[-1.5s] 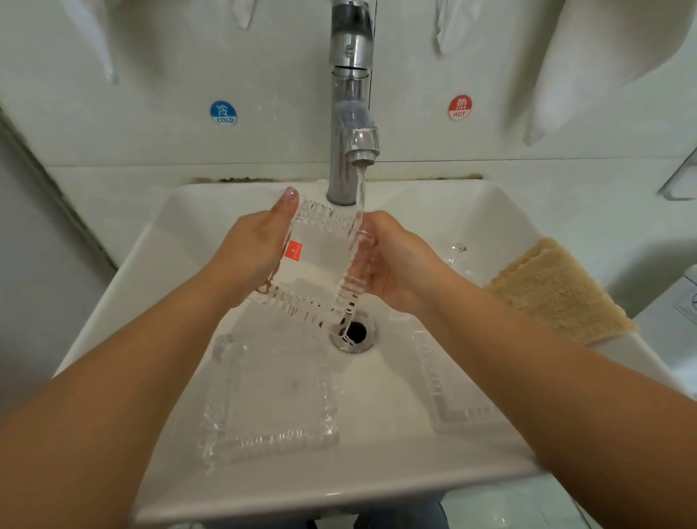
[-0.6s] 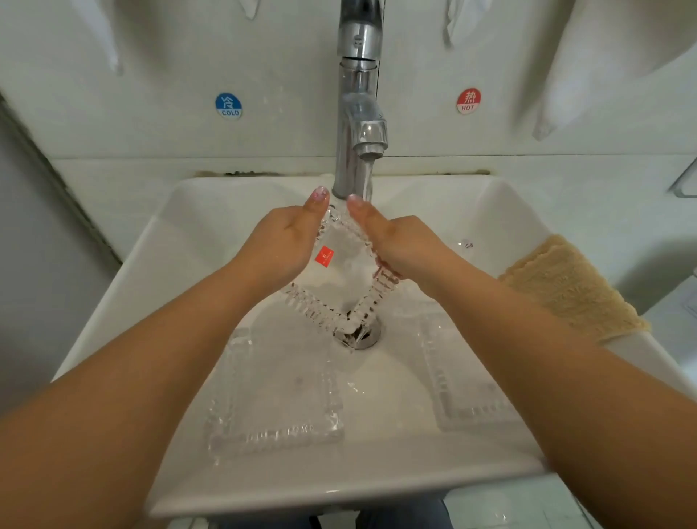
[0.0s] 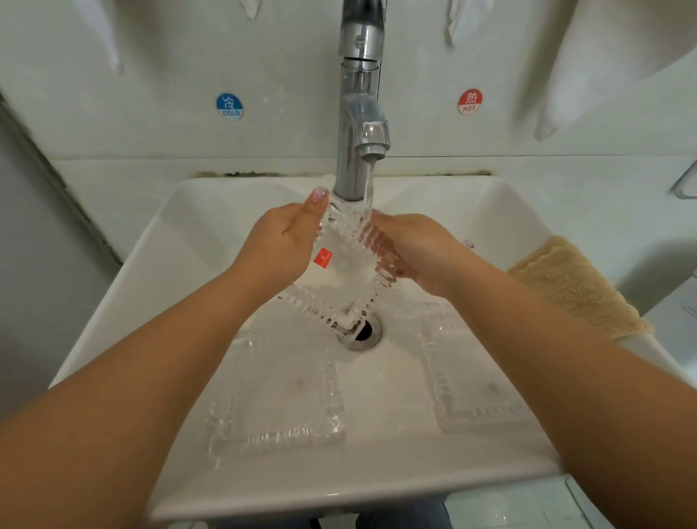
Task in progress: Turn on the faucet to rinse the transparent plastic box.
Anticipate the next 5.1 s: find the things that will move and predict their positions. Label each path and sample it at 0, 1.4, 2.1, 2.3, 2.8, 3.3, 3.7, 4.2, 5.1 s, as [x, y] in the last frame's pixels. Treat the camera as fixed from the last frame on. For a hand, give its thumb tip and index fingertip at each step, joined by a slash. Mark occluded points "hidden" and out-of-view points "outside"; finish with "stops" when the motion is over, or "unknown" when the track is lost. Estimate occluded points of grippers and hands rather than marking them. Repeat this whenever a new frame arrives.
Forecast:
clear ribbed square box with red sticker: [339, 268] [352, 266] [325, 263] [326, 267] [355, 295] [348, 286] [349, 260] [367, 266] [366, 243]
left hand: [324, 182]/[300, 234] [307, 190]/[322, 247] [292, 181]/[290, 240] [284, 181]/[295, 243] [333, 192]/[347, 260] [330, 184]/[326, 243] [304, 177]/[324, 228] [341, 237]/[362, 256] [345, 256]/[333, 209]
right hand: [365, 206]/[371, 238] [378, 185]/[386, 232] [373, 217]/[367, 231] [365, 213]/[359, 232] [343, 215]/[369, 260] [348, 205]/[368, 262] [379, 203]/[372, 217] [382, 205]/[405, 218] [398, 243]/[399, 222]

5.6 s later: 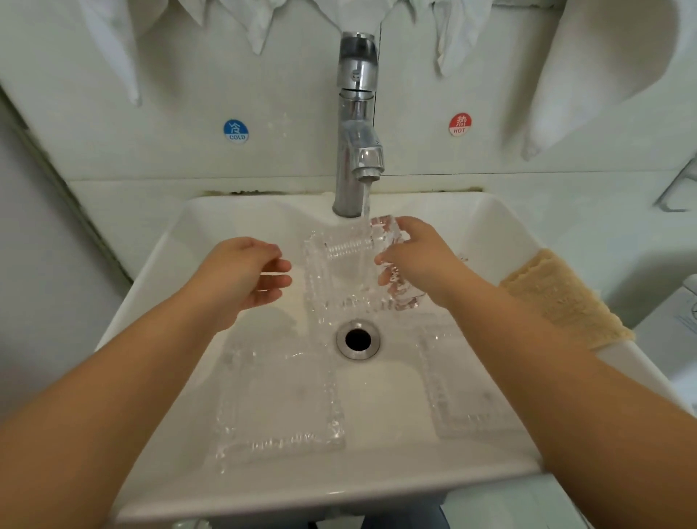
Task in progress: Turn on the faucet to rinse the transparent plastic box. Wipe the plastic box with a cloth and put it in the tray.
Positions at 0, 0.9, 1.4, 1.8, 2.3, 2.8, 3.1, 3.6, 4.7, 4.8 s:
clear ribbed square box with red sticker: [357, 268] [353, 261] [364, 269] [371, 258] [367, 250] [314, 259] [303, 256] [299, 271] [449, 254] [450, 255]
tan cloth: [564, 299] [564, 299] [564, 299] [564, 299] [564, 299] [564, 299] hidden hidden [550, 245] [599, 228]
chrome faucet handle: [357, 59] [357, 59] [357, 59] [357, 59] [357, 59] [357, 59] [356, 59] [357, 70] [367, 71] [367, 71]
left hand: [276, 248]/[282, 257] [304, 235]/[318, 273] [349, 290]/[348, 280] [343, 244]/[350, 242] [326, 238]/[341, 226] [265, 251]/[296, 230] [264, 234]/[284, 230] [240, 263]/[282, 250] [436, 278]/[425, 264] [437, 280]/[432, 269]
right hand: [384, 257]/[383, 224] [381, 258]/[374, 240] [382, 261]/[385, 256] [419, 237]/[396, 219] [423, 236]/[407, 232] [396, 185]/[395, 129] [382, 129]/[363, 41] [390, 141]/[375, 52] [585, 247]/[571, 256] [613, 210]/[591, 221]

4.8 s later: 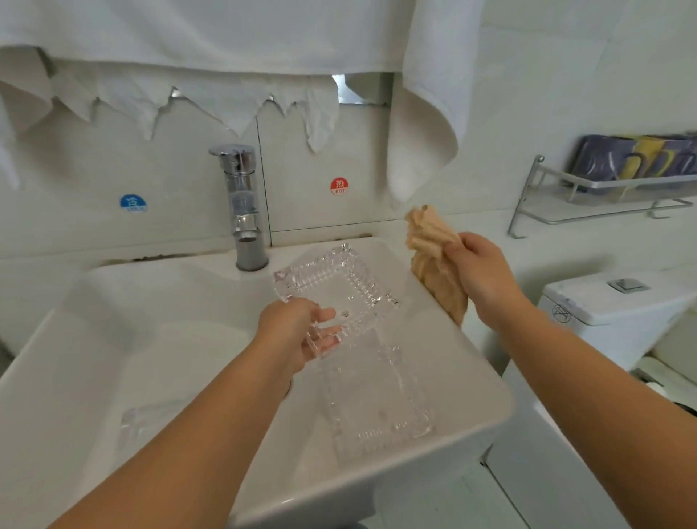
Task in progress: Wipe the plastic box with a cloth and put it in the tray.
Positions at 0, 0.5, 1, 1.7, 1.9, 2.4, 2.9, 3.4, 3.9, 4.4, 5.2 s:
clear ribbed square box with red sticker: [334, 294] [339, 292] [356, 300] [335, 284] [337, 283] [332, 267] [351, 294] [348, 281] [348, 276] [342, 268] [340, 261]
tan cloth: [438, 260] [355, 283] [370, 281] [353, 287] [355, 280] [361, 285] [376, 289] [368, 271] [367, 265] [361, 263] [360, 295]
left hand: [326, 317]/[321, 308] [328, 307]/[332, 287] [338, 307]/[348, 302] [306, 280]/[316, 277] [308, 272]/[318, 270] [315, 262]/[313, 256] [325, 313]/[328, 300] [319, 275]/[325, 278] [317, 271]/[326, 276] [318, 273]/[326, 276] [307, 263]/[319, 270]
right hand: [446, 245]/[436, 255] [354, 277]/[383, 240] [384, 254]/[385, 250] [367, 274]/[367, 279] [366, 259]/[386, 286] [379, 273]/[383, 289] [386, 275]/[387, 271] [393, 257]/[383, 265] [390, 248]/[389, 272] [382, 247]/[388, 278] [365, 293]/[351, 289]

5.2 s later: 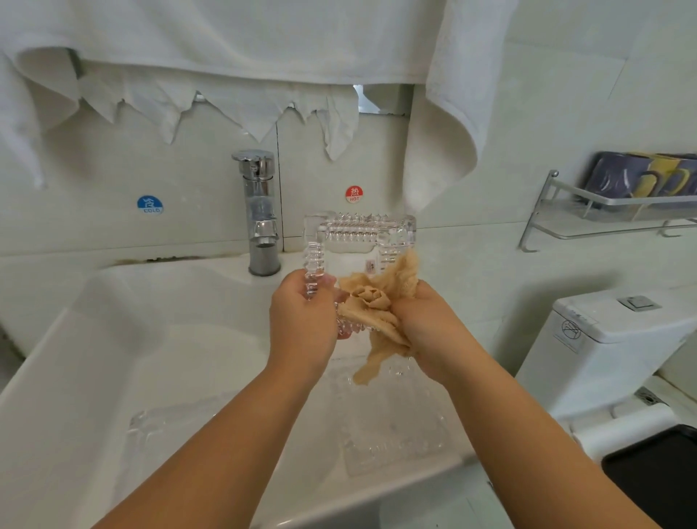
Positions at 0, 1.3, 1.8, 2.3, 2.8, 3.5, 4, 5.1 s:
clear ribbed square box with red sticker: [357, 270] [353, 312] [346, 304] [344, 286] [372, 290] [352, 272] [350, 260] [343, 283]
tan cloth: [378, 305] [372, 285] [377, 289] [379, 294] [396, 264] [385, 253] [384, 273] [378, 267]
left hand: [324, 271]/[335, 279] [323, 266]/[326, 273] [319, 261]/[324, 261] [309, 246]/[311, 236] [339, 255]/[345, 275] [321, 250]/[333, 270] [331, 256]/[337, 264] [318, 255]/[329, 271]
right hand: [381, 304]/[367, 299] [387, 264]/[396, 298] [387, 282]/[392, 301] [388, 301]/[381, 317] [417, 253]/[404, 258] [400, 242]/[394, 257] [392, 277]/[381, 288] [394, 273]/[392, 269]

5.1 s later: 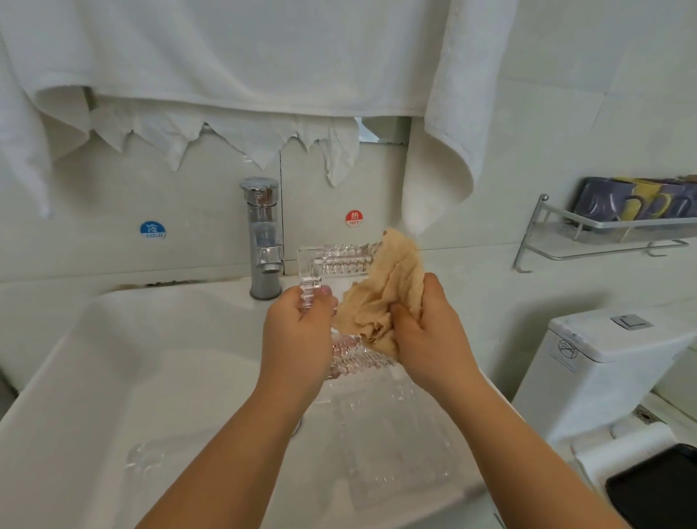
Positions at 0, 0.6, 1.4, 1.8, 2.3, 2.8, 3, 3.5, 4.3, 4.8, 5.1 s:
clear ribbed square box with red sticker: [348, 309] [354, 297] [367, 306] [368, 302] [374, 300] [355, 298] [363, 299] [367, 316] [364, 316] [355, 320] [352, 318]
tan cloth: [382, 292] [389, 303] [397, 289] [415, 294] [357, 296] [374, 280] [352, 313] [386, 282] [390, 361] [388, 317] [395, 314]
left hand: [323, 281]/[334, 296] [332, 287]/[340, 293] [350, 291]/[358, 299] [357, 287]/[362, 302] [336, 271]/[370, 310] [325, 273]/[353, 296] [332, 276]/[363, 306] [345, 285]/[362, 313] [323, 268]/[355, 322] [337, 271]/[321, 323] [322, 261]/[311, 322]
right hand: [398, 298]/[396, 294] [399, 315]/[392, 330] [413, 298]/[410, 319] [429, 299]/[435, 280] [352, 334]/[335, 350] [378, 314]/[368, 309] [362, 325]/[358, 350] [403, 292]/[385, 305] [387, 350]/[394, 334] [398, 276]/[395, 289] [392, 277]/[388, 300]

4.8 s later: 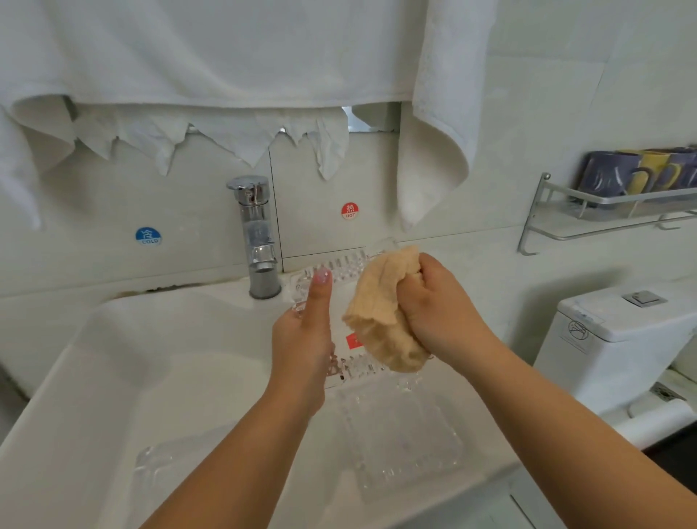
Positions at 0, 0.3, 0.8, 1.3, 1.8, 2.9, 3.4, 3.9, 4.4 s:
clear ribbed square box with red sticker: [350, 314] [347, 313] [352, 320] [346, 310] [375, 337] [348, 304] [359, 303] [363, 313] [348, 306]
tan cloth: [384, 309] [391, 305] [400, 306] [383, 322] [417, 300] [392, 324] [416, 314] [401, 287] [398, 310]
left hand: [327, 266]/[317, 319] [312, 257]/[307, 319] [323, 263]/[308, 320] [311, 269]/[336, 317] [368, 304]/[383, 312] [338, 278]/[338, 284] [376, 273]/[373, 284] [341, 282]/[342, 287] [332, 269]/[365, 283]
right hand: [392, 266]/[389, 281] [387, 268]/[383, 291] [400, 270]/[394, 277] [397, 288]/[401, 280] [392, 274]/[394, 283] [389, 296]/[381, 331] [422, 283]/[398, 289] [393, 280]/[387, 289] [401, 314]/[387, 294]

